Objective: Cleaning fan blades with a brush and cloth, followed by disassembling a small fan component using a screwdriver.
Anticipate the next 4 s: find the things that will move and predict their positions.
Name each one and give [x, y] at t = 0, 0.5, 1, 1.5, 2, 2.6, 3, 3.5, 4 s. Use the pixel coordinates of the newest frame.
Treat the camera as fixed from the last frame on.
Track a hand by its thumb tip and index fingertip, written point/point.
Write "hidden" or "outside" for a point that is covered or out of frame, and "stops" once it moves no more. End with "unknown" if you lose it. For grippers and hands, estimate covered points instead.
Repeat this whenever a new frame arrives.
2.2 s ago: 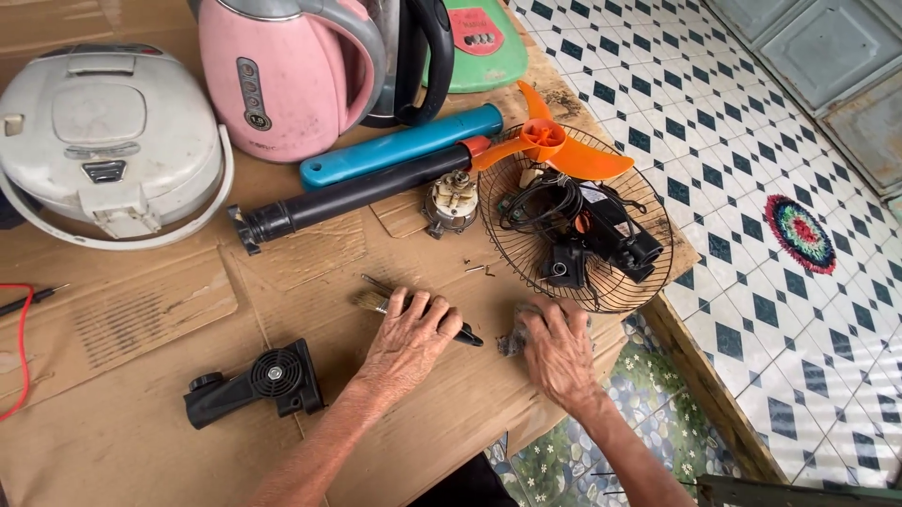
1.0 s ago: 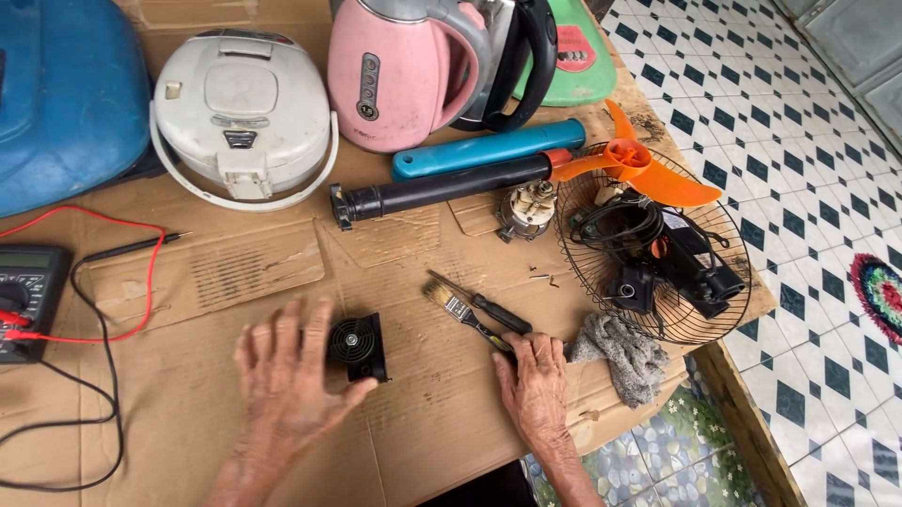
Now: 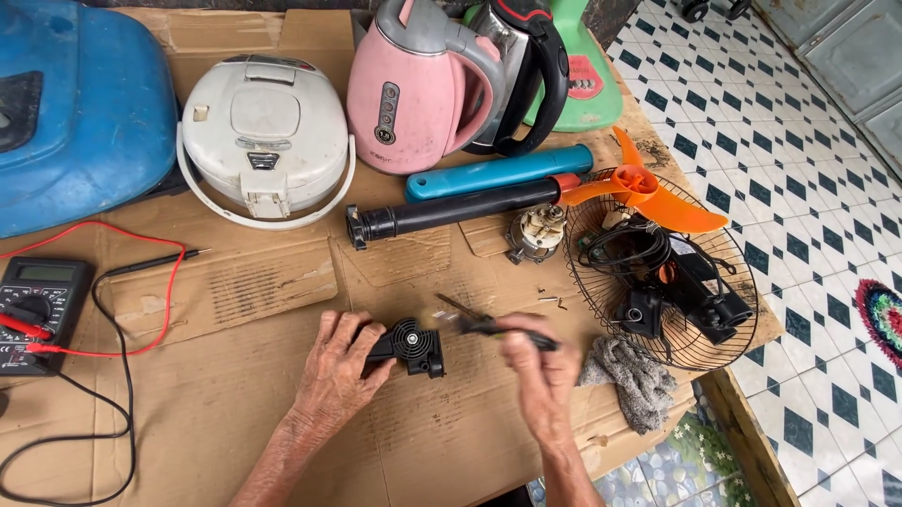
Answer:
black plastic fan neck joint: [400, 344] [396, 339] [382, 340] [380, 334] [379, 338] [390, 337] [379, 342] stops
small paintbrush with grey and black handle: [493, 328] [446, 304] [414, 310] [410, 318] [420, 331] [446, 304] [418, 324] [408, 320] [424, 320]
right hand: [510, 339]/[499, 329] [448, 300]/[444, 301] [416, 280]/[421, 291] [424, 286]/[421, 297] [410, 308]/[413, 326] [429, 291]/[428, 301] [419, 297]/[416, 313] [409, 297]/[408, 308] [428, 300]/[432, 320]

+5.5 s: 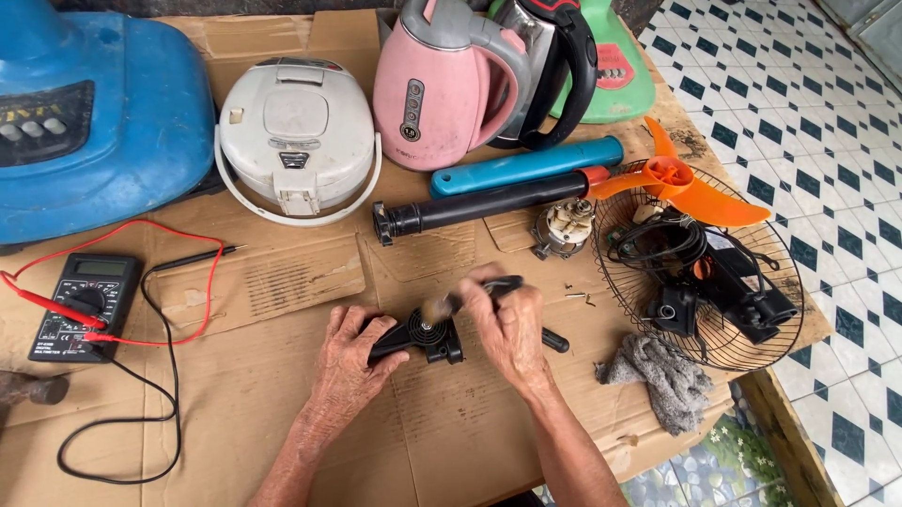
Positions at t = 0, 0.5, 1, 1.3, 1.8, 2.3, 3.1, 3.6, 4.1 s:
black plastic fan neck joint: [414, 335] [413, 334] [413, 335] [413, 335] [390, 308] [381, 310] [373, 317] [367, 324] [368, 326]
small paintbrush with grey and black handle: [469, 296] [463, 301] [443, 289] [441, 287] [545, 316] [498, 374] [491, 358] stops
black-handled screwdriver: [548, 338] [548, 338] [548, 338] [548, 338] [548, 338] [548, 338] [528, 313] [401, 412] [381, 436]
left hand: [407, 352]/[393, 322] [406, 354]/[393, 323] [406, 352]/[394, 325] [405, 354]/[394, 329] [375, 328]/[377, 325] [350, 327]/[395, 332] [366, 339]/[386, 322] [365, 350]/[393, 327] [368, 354]/[393, 332]
right hand: [462, 284]/[464, 304] [453, 283]/[468, 313] [419, 281]/[435, 291] [411, 282]/[437, 295] [538, 312]/[531, 313] [513, 392]/[490, 378] [549, 336]/[556, 321] [463, 388]/[470, 361] [459, 394]/[467, 365]

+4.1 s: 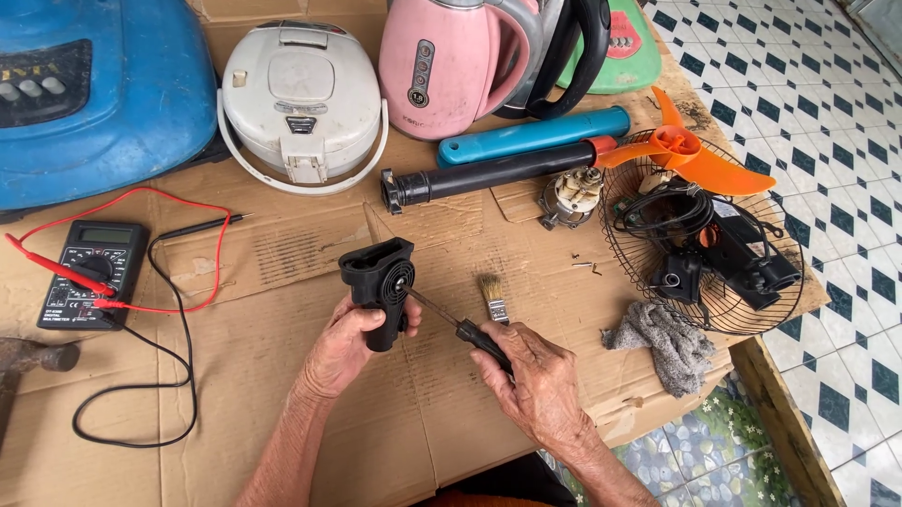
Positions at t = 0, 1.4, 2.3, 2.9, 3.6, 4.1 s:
black plastic fan neck joint: [382, 289] [392, 282] [401, 254] [390, 251] [382, 260] [380, 253]
black-handled screwdriver: [462, 330] [523, 313] [528, 284] [509, 274] [512, 242] [492, 259]
left hand: [384, 316]/[406, 295] [411, 308]/[412, 294] [424, 261]/[420, 255] [423, 254]/[419, 264] [380, 253]/[411, 244] [404, 241]/[402, 239]
right hand: [475, 353]/[482, 324] [481, 344]/[481, 361] [474, 332]/[491, 342] [472, 313]/[485, 311] [492, 277]/[496, 262] [458, 292]/[479, 291]

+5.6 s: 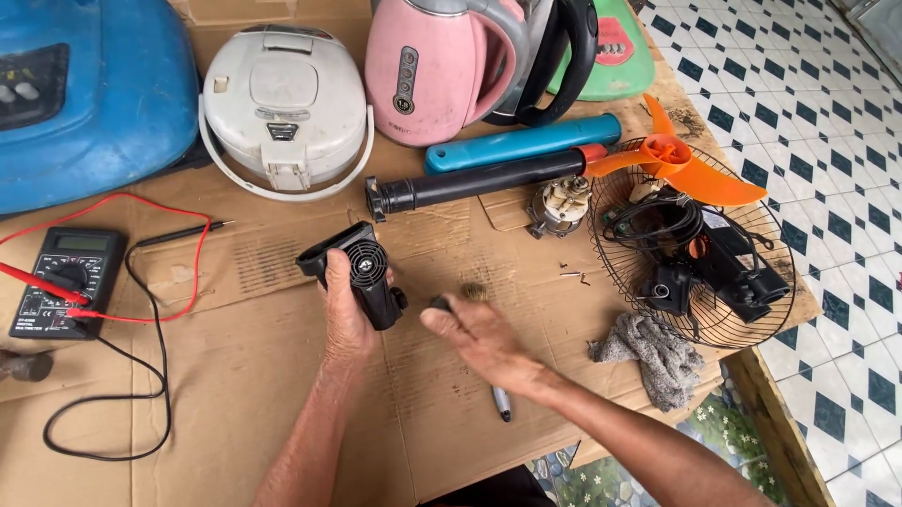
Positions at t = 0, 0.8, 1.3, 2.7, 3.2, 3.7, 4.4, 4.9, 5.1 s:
black plastic fan neck joint: [361, 275] [343, 282] [352, 292] [363, 287] [353, 284] [350, 297] [359, 305] [349, 307] [352, 307]
black-handled screwdriver: [441, 304] [458, 310] [407, 290] [433, 259] [435, 311] [431, 325] [437, 334] [421, 338] [427, 333]
left hand: [332, 243]/[367, 240] [283, 254]/[363, 244] [309, 264]/[370, 262] [332, 269]/[367, 269] [342, 272]/[351, 251] [350, 282]/[357, 260] [369, 290]/[374, 277] [343, 294]/[334, 297] [348, 298]/[350, 296]
right hand: [429, 311]/[434, 337] [453, 330]/[461, 331] [395, 315]/[405, 311] [425, 297]/[420, 275] [438, 323]/[441, 303] [438, 340]/[443, 323] [441, 338]/[443, 338] [421, 358]/[431, 345] [429, 349]/[441, 345]

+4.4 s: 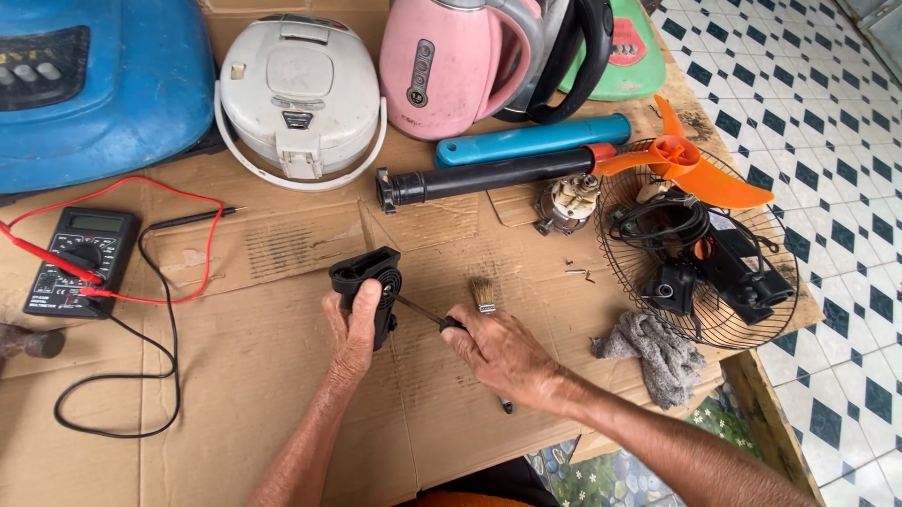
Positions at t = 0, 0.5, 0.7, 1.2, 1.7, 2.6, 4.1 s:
left hand: [380, 276]/[384, 265] [352, 281]/[343, 285] [357, 284]/[359, 284] [342, 292]/[333, 301] [348, 290]/[345, 277] [385, 301]/[378, 267] [350, 307]/[337, 272]
right hand: [450, 326]/[451, 327] [429, 346]/[439, 334] [437, 337]/[449, 334] [427, 347]/[435, 324] [431, 333]/[443, 316] [445, 351]/[455, 343] [453, 353]/[455, 323]

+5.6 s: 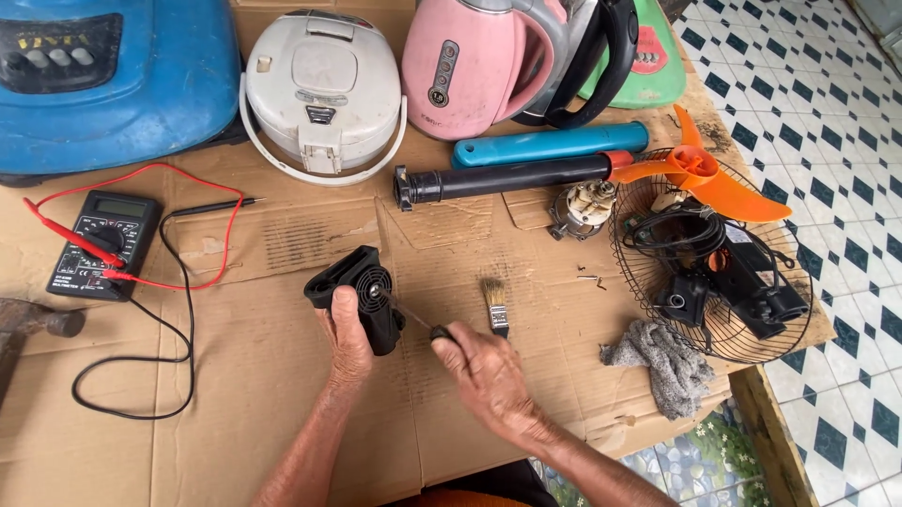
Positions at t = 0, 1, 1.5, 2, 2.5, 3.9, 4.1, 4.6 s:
black plastic fan neck joint: [362, 296] [374, 302] [363, 295] [379, 296] [393, 288] stops
black-handled screwdriver: [437, 332] [556, 320] [554, 334] stops
left hand: [345, 289]/[356, 259] [319, 276]/[396, 266] [300, 269]/[385, 261] [321, 262]/[399, 258] [397, 273]/[403, 277] [399, 271]/[402, 285] stops
right hand: [438, 343]/[447, 352] [560, 338]/[573, 321] [536, 342]/[548, 322] [414, 313]/[411, 336] [437, 299]/[424, 306] [445, 309]/[430, 284] [441, 288]/[428, 292] [441, 288]/[426, 288]

